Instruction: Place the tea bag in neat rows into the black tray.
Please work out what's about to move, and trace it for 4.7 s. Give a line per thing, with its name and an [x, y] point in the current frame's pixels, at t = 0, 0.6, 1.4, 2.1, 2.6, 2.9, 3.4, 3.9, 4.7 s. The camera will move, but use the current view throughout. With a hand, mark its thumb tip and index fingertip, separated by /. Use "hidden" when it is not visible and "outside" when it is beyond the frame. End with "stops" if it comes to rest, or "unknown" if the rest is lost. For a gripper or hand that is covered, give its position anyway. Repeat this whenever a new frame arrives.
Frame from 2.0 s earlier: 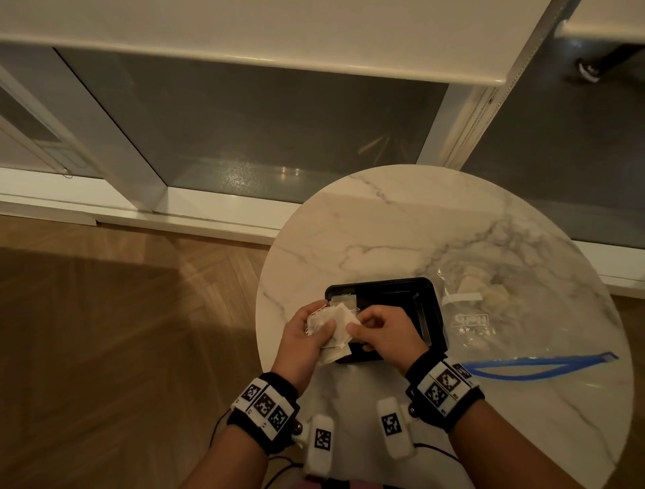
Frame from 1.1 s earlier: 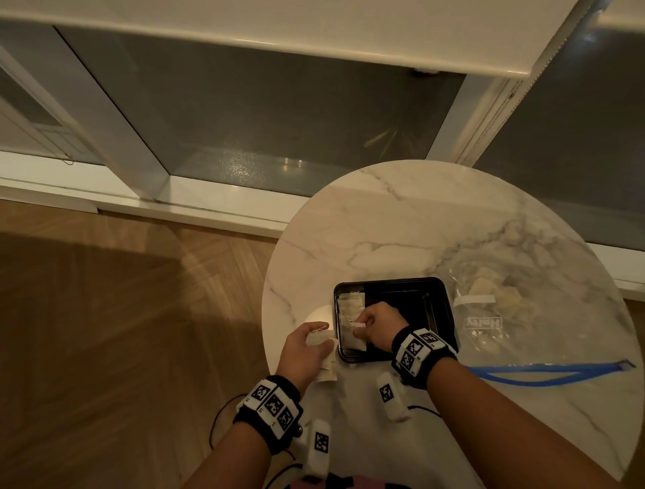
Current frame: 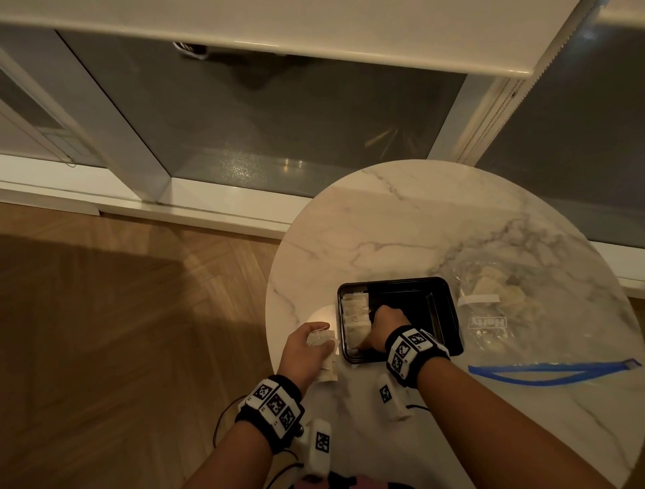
bunch of white tea bags: [324, 350] [325, 350] [338, 343] [341, 340] [340, 339] [331, 337] [295, 325] [299, 331] [319, 327]
white tea bag: hidden hidden hidden [363, 333] [363, 326] [372, 323] [359, 335] stops
left hand: [331, 341]/[329, 326] [332, 341]/[331, 327] [327, 333]/[342, 313] [357, 335]/[345, 312] [359, 336]/[346, 315] [345, 334]/[333, 315] [301, 325]/[285, 313] [303, 331]/[289, 317] [324, 329]/[310, 312]
right hand: [355, 343]/[370, 331] [357, 337]/[372, 329] [357, 325]/[357, 329] [364, 323]/[367, 320] [370, 325]/[371, 317] [373, 319]/[372, 312] [366, 333]/[366, 328] [361, 336]/[362, 326] [369, 305]/[367, 308]

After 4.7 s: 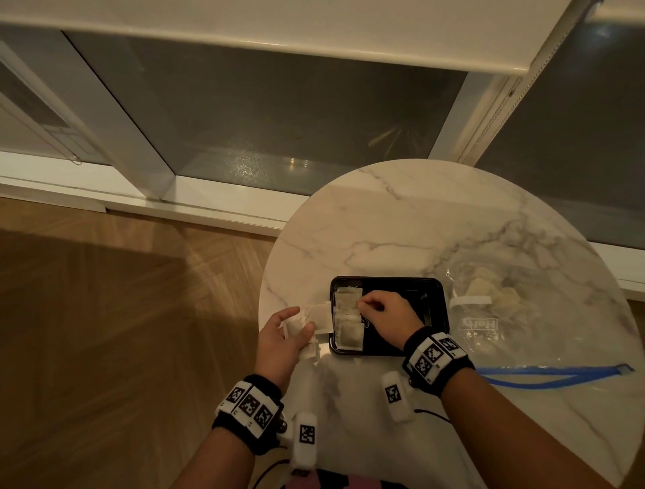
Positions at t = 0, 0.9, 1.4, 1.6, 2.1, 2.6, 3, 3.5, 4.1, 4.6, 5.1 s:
bunch of white tea bags: [308, 326] [321, 345] [321, 343] [321, 343] [322, 340] [322, 339] [323, 338] [333, 339] [343, 350] [327, 347] [326, 342]
white tea bag: hidden [359, 328] [364, 322] [367, 321] [376, 301] [370, 298] [369, 298] [368, 293] [368, 293] hidden hidden
left hand: [314, 327]/[301, 310] [328, 332]/[326, 322] [330, 332]/[327, 321] [329, 332]/[325, 321] [342, 337]/[327, 321] [341, 338]/[329, 321] [342, 337]/[331, 319] [324, 329]/[331, 300] [350, 330]/[337, 303] [325, 324]/[322, 310] [326, 316]/[320, 303]
right hand: [360, 304]/[358, 307] [366, 324]/[365, 328] [371, 320]/[365, 321] [375, 317]/[370, 319] [387, 310]/[381, 301] [380, 304]/[380, 301] [379, 303]/[379, 300] [383, 320]/[380, 322] [382, 313]/[383, 313] [379, 303]/[380, 303] [385, 287]/[387, 290]

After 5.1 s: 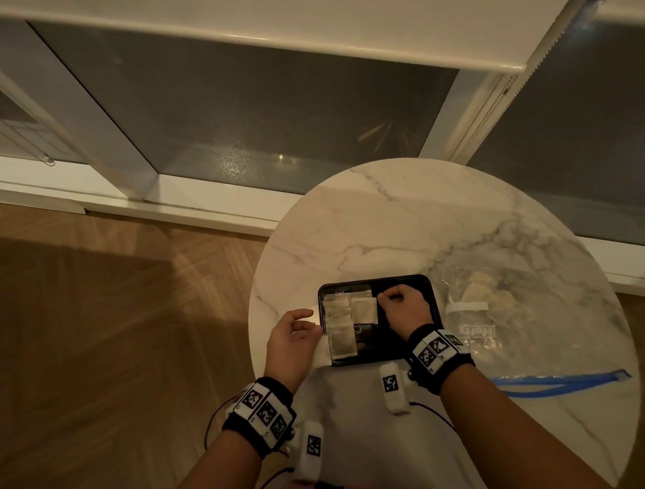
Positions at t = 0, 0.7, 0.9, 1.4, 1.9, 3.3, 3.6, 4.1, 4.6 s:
white tea bag: hidden [344, 335] [338, 320] [370, 319] [367, 324] [365, 321] [364, 319] stops
left hand: [319, 327]/[313, 314] [337, 314]/[332, 303] [330, 301]/[327, 294] [320, 322]/[311, 307] [319, 318]/[316, 308] [365, 331]/[322, 283] [371, 333]/[326, 276] [368, 328]/[326, 275] [370, 325]/[324, 275]
right hand: [380, 293]/[382, 297] [343, 335]/[352, 329] [332, 312]/[335, 321] [375, 315]/[376, 319] [370, 320]/[381, 324] [379, 311]/[379, 302] [376, 308]/[379, 304] [370, 303]/[374, 302] [378, 300]/[377, 298]

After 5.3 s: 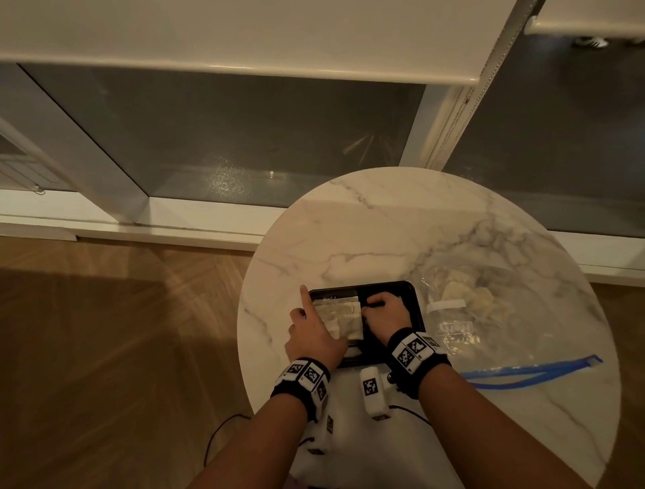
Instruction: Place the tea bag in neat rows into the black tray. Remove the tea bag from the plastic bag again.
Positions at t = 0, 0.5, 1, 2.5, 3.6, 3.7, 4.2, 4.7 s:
clear zip bag with blue seal: [492, 319] [492, 319] [486, 313] [491, 333] [497, 313] [495, 319] stops
bunch of white tea bags: hidden hidden hidden hidden [562, 382] [582, 394] [521, 406] [430, 405]
left hand: [349, 337]/[301, 287] [430, 371]/[434, 365] [481, 370]/[495, 344] [536, 419]/[576, 362] [505, 379]/[524, 354] [508, 380]/[530, 368] [505, 376]/[522, 380] [410, 366]/[437, 369]
right hand: [364, 308]/[364, 301] [455, 356]/[455, 352] [517, 396]/[491, 374] [513, 316]/[504, 297] [563, 381]/[553, 384] [583, 393]/[571, 397] [522, 418]/[522, 407] [444, 434]/[430, 408]

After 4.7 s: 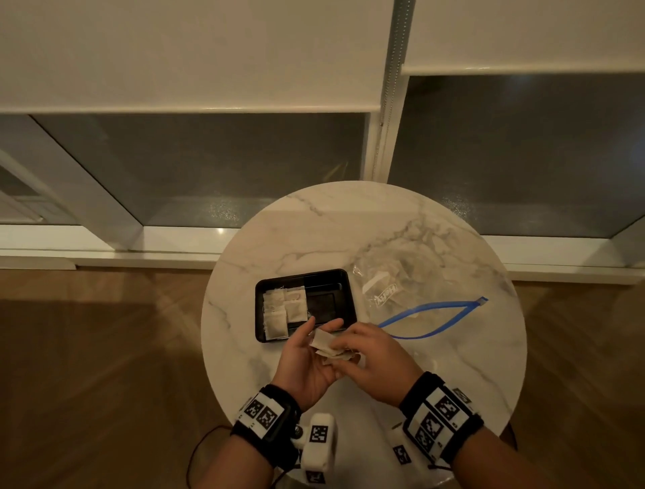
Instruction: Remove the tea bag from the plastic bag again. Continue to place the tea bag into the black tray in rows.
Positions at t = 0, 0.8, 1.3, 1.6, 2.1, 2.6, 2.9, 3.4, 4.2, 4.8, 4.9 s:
bunch of white tea bags: [331, 346] [285, 354] [274, 345] [259, 344] [255, 344] [256, 344] [256, 342] [254, 339] [266, 315] [262, 318] [262, 319]
white tea bag: hidden hidden [288, 331] [298, 311] [300, 316] [299, 317] [298, 315] [298, 315] hidden hidden hidden
left hand: [316, 318]/[344, 324] [288, 360]/[288, 347] [274, 352]/[277, 337] [258, 346]/[261, 335] [255, 344]/[258, 334] [255, 345]/[259, 335] [256, 344]/[259, 334] [254, 342]/[256, 330] [267, 322]/[262, 307] [263, 320]/[267, 316] [263, 322]/[267, 319]
right hand: [333, 361]/[328, 346] [297, 356]/[298, 356] [287, 328]/[284, 333] [300, 307]/[299, 307] [305, 315]/[306, 317] [303, 316]/[306, 315] [305, 314]/[305, 314] [301, 311]/[305, 312] [280, 319]/[281, 316] [272, 323]/[276, 312] [272, 324]/[275, 315]

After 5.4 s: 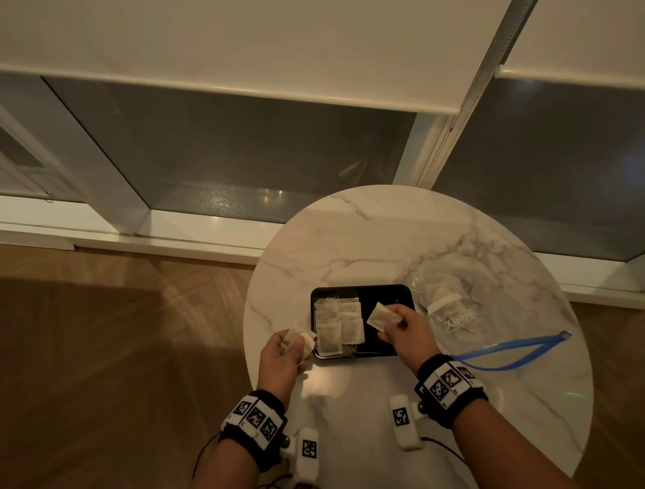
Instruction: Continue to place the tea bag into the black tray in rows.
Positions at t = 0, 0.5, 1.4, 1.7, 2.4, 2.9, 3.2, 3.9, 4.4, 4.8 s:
bunch of white tea bags: [298, 343] [303, 344] [307, 339] [325, 345] [317, 361] [316, 359] [317, 358] [310, 358] hidden hidden
white tea bag: [383, 318] [356, 332] [353, 336] hidden hidden hidden hidden hidden hidden hidden
white tea bag: hidden hidden hidden [334, 337] [360, 335] [352, 341] [351, 340] [352, 340] [359, 340] [359, 340]
left hand: [301, 338]/[302, 334] [303, 342]/[306, 336] [308, 339]/[302, 333] [327, 346]/[323, 346] [318, 353]/[317, 347] [318, 352]/[316, 347] [318, 352]/[316, 346] [307, 356]/[313, 351] [384, 354]/[394, 374] [512, 367]/[510, 357]
right hand: [385, 325]/[380, 312] [365, 336]/[364, 329] [362, 321]/[366, 315] [345, 341]/[344, 338] [366, 325]/[361, 325] [358, 337]/[352, 334] [355, 340]/[354, 331] [361, 330]/[360, 326] [429, 358]/[428, 353] [537, 380]/[526, 372]

